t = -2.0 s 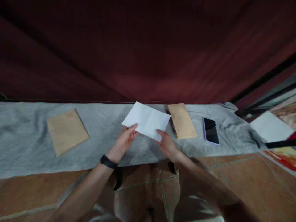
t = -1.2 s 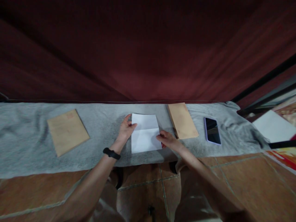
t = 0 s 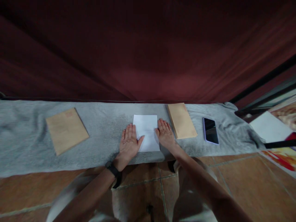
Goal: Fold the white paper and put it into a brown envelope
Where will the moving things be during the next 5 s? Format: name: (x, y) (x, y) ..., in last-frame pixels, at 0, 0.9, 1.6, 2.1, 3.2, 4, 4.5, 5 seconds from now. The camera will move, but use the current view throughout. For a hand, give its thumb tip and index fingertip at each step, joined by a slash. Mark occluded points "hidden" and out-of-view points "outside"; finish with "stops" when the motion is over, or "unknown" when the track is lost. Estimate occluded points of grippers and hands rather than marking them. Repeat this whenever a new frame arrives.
white sheet of paper: (146, 132) (146, 125) (146, 131) (146, 134) (146, 127) stops
left hand: (143, 137)/(134, 125) (136, 122)/(130, 113) (132, 140)/(142, 135) (135, 151)/(143, 147) (137, 128)/(134, 120) (153, 141)/(152, 130) (154, 138)/(153, 128) (152, 133)/(152, 125)
right hand: (157, 130)/(158, 121) (158, 119)/(158, 120) (158, 139)/(148, 136) (158, 146)/(153, 145) (156, 129)/(158, 131) (156, 128)/(158, 130) (157, 127)/(159, 129) (156, 124)/(160, 128)

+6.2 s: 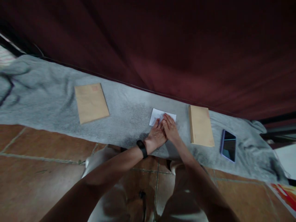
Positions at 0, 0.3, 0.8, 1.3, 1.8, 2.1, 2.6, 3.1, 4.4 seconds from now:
white sheet of paper: (163, 120) (163, 120) (163, 120) (163, 120) (163, 120) (163, 120) (163, 120) (163, 120) (175, 112)
left hand: (168, 132)/(170, 127) (168, 134)/(171, 125) (158, 123)/(157, 114) (159, 120)/(157, 111) (162, 123)/(162, 114) (160, 122)/(161, 113) (158, 120)/(155, 110) (153, 118)/(151, 109) (165, 117)/(164, 113)
right hand: (165, 122)/(162, 116) (165, 121)/(165, 114) (166, 123)/(169, 116) (170, 124)/(175, 117) (166, 122)/(167, 113) (162, 122)/(164, 115) (166, 123)/(171, 114) (170, 123)/(175, 115) (183, 115)/(171, 112)

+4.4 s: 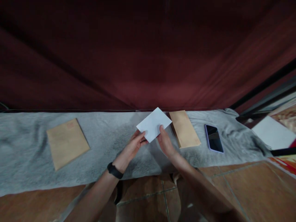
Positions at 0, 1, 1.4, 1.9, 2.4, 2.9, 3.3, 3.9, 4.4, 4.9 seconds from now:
white sheet of paper: (154, 125) (149, 137) stops
left hand: (146, 133)/(146, 128) (140, 138)/(136, 124) (151, 140)/(149, 130) (148, 139)/(143, 130) (143, 140)/(140, 130) (143, 141)/(140, 131) (138, 141)/(135, 132) (152, 156)/(148, 142) (149, 141)/(147, 132) (140, 140)/(136, 131)
right hand: (161, 126)/(152, 125) (148, 140)/(147, 131) (150, 141)/(147, 132) (152, 140)/(153, 130) (158, 138)/(159, 129) (145, 153)/(144, 140) (152, 154)/(153, 140) (157, 150)/(157, 138) (150, 142)/(148, 133) (155, 139)/(159, 129)

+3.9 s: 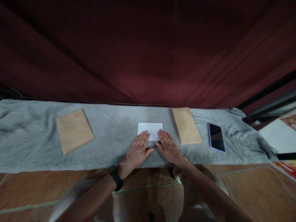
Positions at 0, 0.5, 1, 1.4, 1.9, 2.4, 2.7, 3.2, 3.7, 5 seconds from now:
white sheet of paper: (150, 131) (150, 131) (150, 131) (150, 132) (154, 133) (158, 124) (150, 129) (148, 132) (147, 132) (145, 133)
left hand: (152, 149)/(149, 135) (150, 135)/(149, 127) (142, 134)/(138, 125) (142, 132)/(136, 122) (143, 132)/(141, 123) (145, 127)/(142, 119) (142, 130)/(139, 118) (140, 128)/(141, 119) (154, 145)/(152, 133) (153, 142)/(150, 132)
right hand: (158, 144)/(158, 133) (152, 136)/(150, 128) (156, 134)/(161, 124) (157, 134)/(160, 125) (146, 146)/(147, 132) (168, 122)/(162, 117) (160, 128)/(159, 127) (160, 136)/(160, 140) (161, 134)/(162, 135) (159, 132)/(159, 134)

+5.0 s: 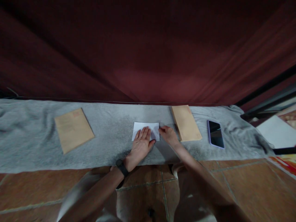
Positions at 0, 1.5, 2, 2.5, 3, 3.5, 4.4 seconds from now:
white sheet of paper: (146, 131) (154, 132) (154, 133) (153, 133) (153, 128) stops
brown envelope: (74, 130) (74, 130) (72, 130) (101, 126) (134, 122) (139, 126) (146, 136)
left hand: (154, 140)/(151, 130) (139, 130)/(140, 128) (72, 133)/(60, 133) unknown
right hand: (160, 130)/(159, 132) (163, 129)/(162, 127) (163, 129)/(163, 127) (160, 127)/(160, 121) (148, 128)/(147, 128) (152, 129)/(150, 128) (158, 136)/(158, 131)

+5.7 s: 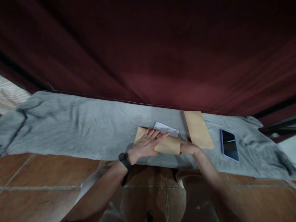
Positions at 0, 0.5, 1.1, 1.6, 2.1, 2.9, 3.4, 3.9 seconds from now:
white sheet of paper: (166, 131) (166, 131) (166, 131) (165, 134) (165, 136) (179, 126) (177, 128) (172, 130)
brown envelope: (158, 141) (158, 145) (150, 136) (142, 127) (142, 127) (142, 127) (140, 126) (147, 129)
left hand: (158, 150)/(169, 134) (159, 154)/(171, 137) (152, 144)/(157, 124) (144, 136)/(142, 115) (144, 137)/(144, 115) (144, 136)/(143, 116) (144, 134)/(144, 116) (151, 138)/(150, 119)

